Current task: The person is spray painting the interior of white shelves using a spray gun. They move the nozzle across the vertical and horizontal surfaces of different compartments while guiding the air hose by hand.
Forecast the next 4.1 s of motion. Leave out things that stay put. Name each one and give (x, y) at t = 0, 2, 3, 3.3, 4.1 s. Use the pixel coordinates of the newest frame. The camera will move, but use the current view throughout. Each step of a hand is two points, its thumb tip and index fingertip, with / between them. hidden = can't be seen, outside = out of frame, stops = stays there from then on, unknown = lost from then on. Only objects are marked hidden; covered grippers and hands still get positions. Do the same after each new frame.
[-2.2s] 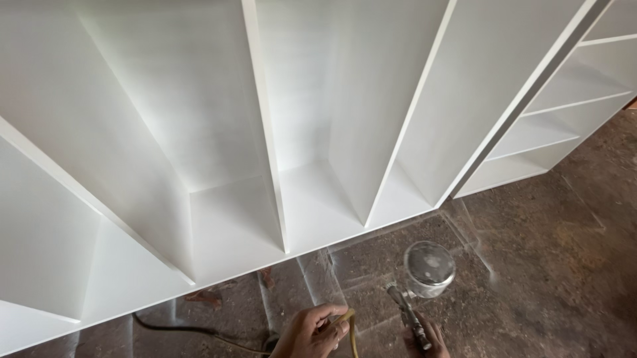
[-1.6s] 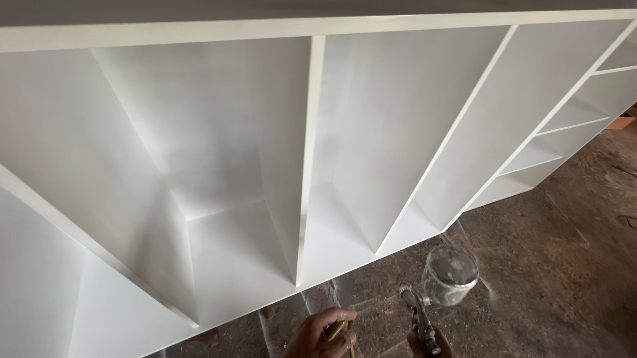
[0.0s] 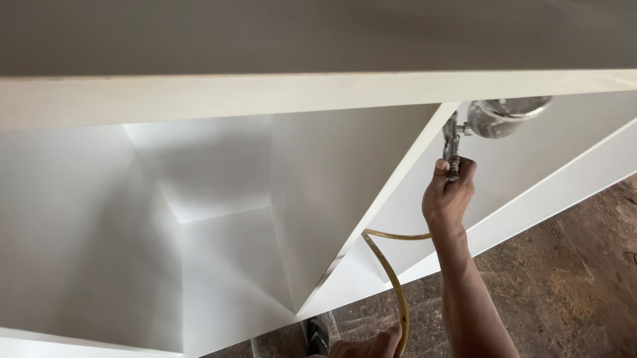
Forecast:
metal spray gun with paint cup: (472, 127) (599, 123) (403, 250) (397, 218) (374, 192)
yellow air hose: (390, 273) hidden (365, 349) (380, 311) (400, 272)
right hand: (440, 162)/(448, 169) (521, 171)/(517, 154) (394, 282)/(393, 285) (387, 243)/(389, 246) (364, 214)/(370, 221)

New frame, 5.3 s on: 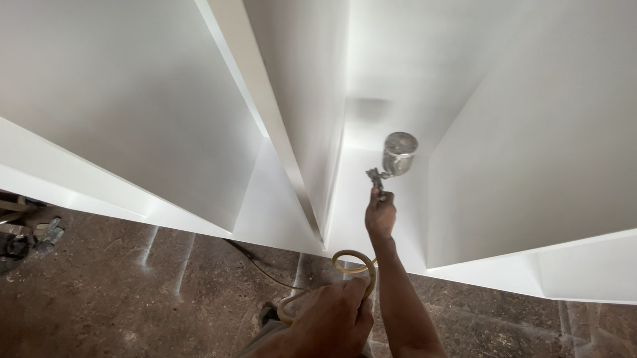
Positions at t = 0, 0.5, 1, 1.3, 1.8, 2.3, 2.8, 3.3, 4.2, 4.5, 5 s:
metal spray gun with paint cup: (390, 167) (425, 171) (403, 180) (401, 198) (394, 173) (433, 173) (379, 160) (422, 168) (396, 162) stops
yellow air hose: (366, 265) (367, 266) (361, 274) (357, 279) (359, 265) (364, 255) (367, 259) stops
left hand: (368, 305)/(366, 295) (368, 309)/(365, 297) (359, 311)/(357, 302) (353, 317)/(352, 311) (359, 309)/(359, 297) (366, 298)/(366, 290) (370, 297)/(369, 285) (371, 295)/(369, 290) (378, 300)/(376, 287) (375, 300)/(373, 287) (374, 303)/(371, 291)
right hand: (375, 189)/(379, 198) (397, 186)/(410, 198) (383, 200)/(392, 210) (383, 216)/(387, 227) (373, 193)/(372, 205) (402, 185)/(409, 197) (366, 183)/(371, 192) (396, 184)/(402, 195) (376, 183)/(381, 192) stops

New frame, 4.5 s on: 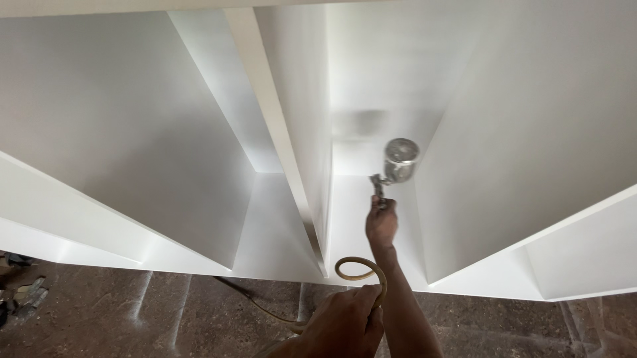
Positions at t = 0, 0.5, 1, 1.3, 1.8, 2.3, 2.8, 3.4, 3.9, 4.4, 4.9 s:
metal spray gun with paint cup: (392, 173) (390, 172) (434, 172) (389, 170) (433, 172) (368, 162) (433, 162) (415, 154) (386, 147) (446, 150) (408, 142)
yellow air hose: (376, 268) (373, 269) (374, 267) (369, 267) (375, 267) (371, 267) (377, 264) (376, 263) (376, 260) (382, 258) (314, 287)
left hand: (382, 313)/(379, 300) (381, 315)/(378, 304) (377, 311)/(374, 307) (379, 314)/(375, 302) (377, 309)/(375, 301) (379, 318)/(374, 309) (380, 311)/(378, 302) (381, 315)/(382, 297) (384, 318)/(383, 293) (383, 314)/(383, 298) (294, 334)/(299, 308)
right hand: (374, 196)/(381, 204) (372, 195)/(377, 204) (400, 191)/(410, 201) (372, 194)/(377, 203) (403, 191)/(410, 202) (358, 190)/(365, 198) (402, 184)/(409, 193) (389, 179)/(398, 189) (369, 176)/(376, 183) (409, 170)/(418, 181) (383, 186)/(389, 185)

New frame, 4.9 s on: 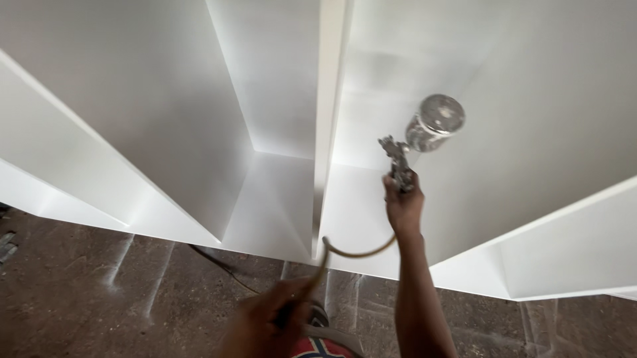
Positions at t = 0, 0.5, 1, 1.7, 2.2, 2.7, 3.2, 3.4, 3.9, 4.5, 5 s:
metal spray gun with paint cup: (416, 142) (561, 217) outside outside outside outside (543, 325) (515, 269) (430, 156) (420, 132) (434, 143)
yellow air hose: (323, 265) outside outside outside outside outside outside outside (304, 302) (351, 261) (360, 247)
left hand: (303, 306)/(308, 283) outside/(243, 345) outside/(465, 314) outside outside outside outside outside (243, 311)/(262, 286) (318, 260)/(326, 248) (321, 242)/(326, 232)
right hand: (389, 180)/(392, 181) (506, 275)/(500, 281) unknown

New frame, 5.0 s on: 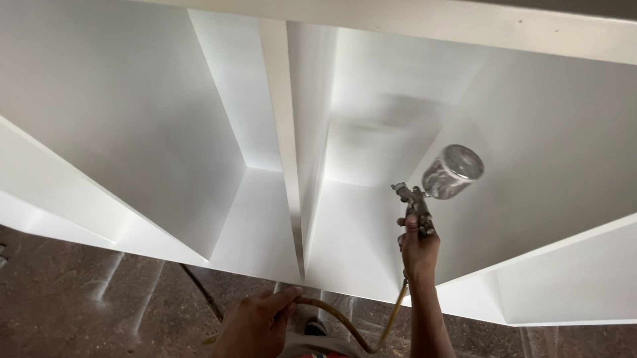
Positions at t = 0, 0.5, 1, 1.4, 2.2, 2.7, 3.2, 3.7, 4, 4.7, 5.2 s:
metal spray gun with paint cup: (431, 190) (409, 175) (442, 174) (396, 161) (414, 154) (461, 160) (404, 141) (433, 141) (397, 130) (389, 126) (477, 136)
yellow air hose: (335, 314) (346, 299) (353, 295) (364, 292) (363, 293) (362, 291) (363, 290) (366, 287) (365, 282) stops
left hand: (291, 307)/(300, 292) (310, 295)/(316, 281) (326, 290)/(327, 283) (339, 288)/(338, 283) (337, 289)/(336, 285) (336, 287)/(336, 283) (336, 285)/(336, 280) (338, 282)/(337, 276) stops
right hand: (413, 212)/(407, 213) (391, 202)/(387, 207) (405, 198)/(413, 204) (377, 192)/(378, 198) (388, 186)/(389, 189) (420, 184)/(424, 191) (383, 177)/(387, 181) (402, 171)/(405, 179) (378, 169)/(382, 173) (370, 165)/(375, 169) (430, 159)/(434, 170)

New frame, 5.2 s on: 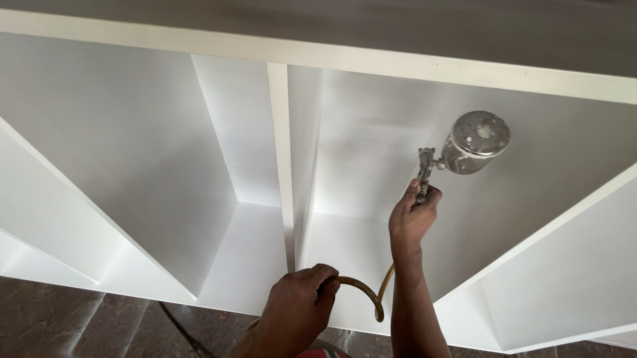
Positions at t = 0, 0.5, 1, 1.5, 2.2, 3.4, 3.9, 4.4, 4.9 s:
metal spray gun with paint cup: (451, 158) (416, 135) (405, 126) (454, 121) (439, 109) (400, 132) (432, 157) (392, 172) (354, 175)
yellow air hose: (363, 287) (366, 283) (363, 282) (367, 278) (366, 275) (362, 296) (356, 298) (350, 300) (347, 299)
left hand: (337, 284)/(334, 282) (337, 280)/(335, 277) (335, 281)/(333, 279) (337, 279)/(335, 275) (341, 281)/(337, 278) (340, 297)/(338, 293) (332, 298)/(329, 297) (328, 298)/(326, 297) (326, 298)/(325, 296)
right hand: (412, 179)/(417, 190) (390, 168)/(393, 174) (382, 162)/(382, 168) (420, 149)/(420, 161) (411, 136)/(409, 143) (381, 163)/(377, 172) (399, 181)/(407, 191) (370, 198)/(379, 208) (345, 203)/(352, 213)

